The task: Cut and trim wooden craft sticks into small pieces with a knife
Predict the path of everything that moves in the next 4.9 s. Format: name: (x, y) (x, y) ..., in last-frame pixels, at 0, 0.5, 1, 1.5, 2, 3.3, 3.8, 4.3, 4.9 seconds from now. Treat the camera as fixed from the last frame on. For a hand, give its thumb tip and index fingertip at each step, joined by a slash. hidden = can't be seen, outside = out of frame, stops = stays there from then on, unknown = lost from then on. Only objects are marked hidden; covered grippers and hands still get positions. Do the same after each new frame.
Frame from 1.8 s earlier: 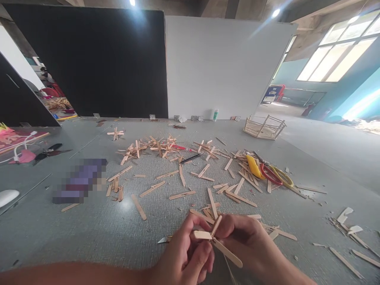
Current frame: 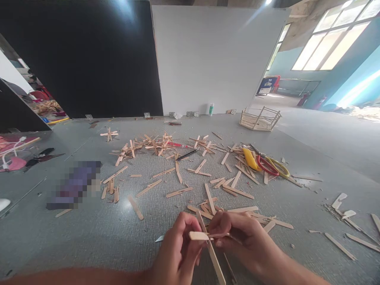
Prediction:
crossed wooden craft stick assembly: (208, 237) (209, 229) (206, 216) (206, 221) (207, 223) (209, 227) (207, 213) (207, 219) (203, 219)
left hand: (202, 236)/(201, 240) (208, 221)/(199, 221) (209, 215)/(209, 222) (215, 229)/(206, 218) (213, 233)/(205, 221) (214, 234)/(205, 223) (209, 218)/(205, 218) (212, 222)/(207, 220) (205, 218)/(199, 217)
right hand: (210, 237)/(218, 244) (215, 233)/(222, 242) (209, 219)/(213, 228) (211, 222)/(214, 234) (210, 223)/(217, 236) (214, 226)/(218, 237) (214, 214)/(210, 210) (214, 225)/(204, 222) (207, 228)/(209, 231)

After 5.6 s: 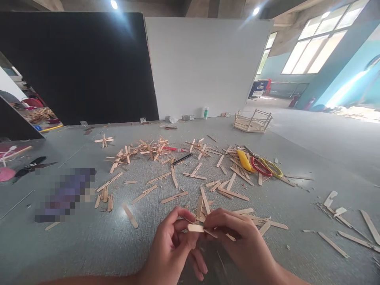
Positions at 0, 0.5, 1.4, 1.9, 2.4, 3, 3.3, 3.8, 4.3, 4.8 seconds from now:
left hand: (200, 226)/(196, 225) (202, 231)/(198, 226) (205, 236)/(201, 231) (204, 231)/(203, 229) (206, 231)/(207, 224) (203, 230)/(208, 222) (207, 232)/(215, 232) (207, 232)/(204, 229) (211, 231)/(207, 234) (196, 228)/(196, 215)
right hand: (207, 225)/(205, 233) (202, 230)/(201, 236) (199, 234)/(209, 239) (200, 226)/(203, 232) (200, 225)/(196, 230) (200, 224)/(199, 230) (200, 227)/(200, 233) (200, 223)/(203, 234) (213, 211)/(214, 225) (217, 202)/(220, 215)

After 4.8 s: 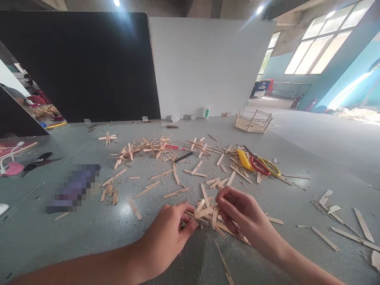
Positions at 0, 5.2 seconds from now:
left hand: (197, 220)/(197, 209) (190, 195)/(193, 200)

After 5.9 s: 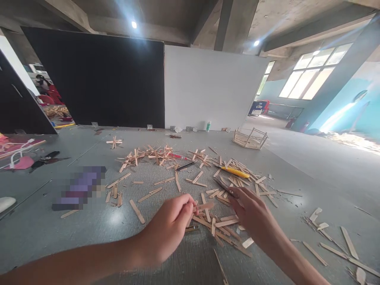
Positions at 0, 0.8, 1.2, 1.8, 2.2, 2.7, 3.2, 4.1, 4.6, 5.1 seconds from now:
crossed wooden craft stick assembly: hidden (189, 221) (187, 215) (201, 224) (201, 226) (197, 221) (201, 220) (205, 212) (210, 218) (209, 219)
scissors with red and yellow handles: (233, 192) (241, 198) stops
single wooden craft stick: (205, 207) (212, 199) (214, 201) (207, 220) (212, 216) (216, 196) (216, 202) (213, 206) (218, 220) hidden
left hand: (196, 200)/(193, 218) (193, 222)/(193, 217) (196, 210)/(189, 211) (217, 233)/(204, 203) (213, 235)/(201, 218) (211, 220)/(199, 213) (211, 223)/(200, 215) (211, 217)/(200, 216) (215, 229)/(203, 223) (215, 227)/(202, 220)
right hand: (231, 199)/(227, 197) (222, 204)/(221, 209) (225, 205)/(223, 211) (212, 219)/(211, 228) (215, 216)/(213, 220) (228, 208)/(216, 208) (244, 202)/(227, 211) (240, 211)/(222, 213) (218, 218)/(213, 231) (216, 218)/(216, 229)

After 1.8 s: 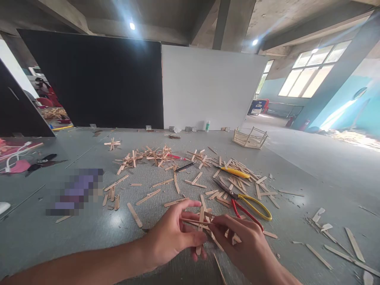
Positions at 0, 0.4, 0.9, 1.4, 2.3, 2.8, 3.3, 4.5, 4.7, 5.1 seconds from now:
crossed wooden craft stick assembly: (199, 228) (200, 230) (196, 225) (199, 225) (203, 217) (209, 222) (208, 223) (211, 217) (210, 221) (210, 227)
single wooden craft stick: (206, 224) (211, 219) (215, 198) (215, 205) (211, 209) (217, 224) hidden hidden hidden hidden
left hand: (216, 238)/(202, 206) (212, 240)/(199, 222) (209, 224)/(197, 217) (209, 228)/(199, 219) (209, 222)/(198, 220) (214, 235)/(201, 228) (213, 233)/(200, 224) (210, 225)/(203, 220) (211, 229)/(206, 223) (217, 233)/(211, 238)
right hand: (211, 222)/(211, 232) (215, 219)/(212, 223) (227, 212)/(215, 211) (244, 205)/(226, 214) (240, 214)/(221, 217) (216, 222)/(212, 235) (215, 222)/(215, 233) (216, 217)/(214, 226) (215, 222)/(211, 231) (212, 226)/(208, 241)

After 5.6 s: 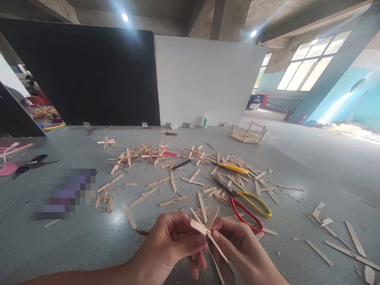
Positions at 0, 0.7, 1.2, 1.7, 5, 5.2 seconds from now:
crossed wooden craft stick assembly: (207, 232) (205, 230) (196, 225) (192, 238) (169, 252) (173, 253)
left hand: (213, 239)/(205, 244) (212, 240)/(204, 239) (194, 218)/(195, 222) (192, 215)/(189, 207) (170, 265)/outside (169, 263)/outside
right hand: (211, 230)/(205, 245) (209, 226)/(202, 235) (224, 209)/(221, 219) (206, 231)/(197, 236) unknown

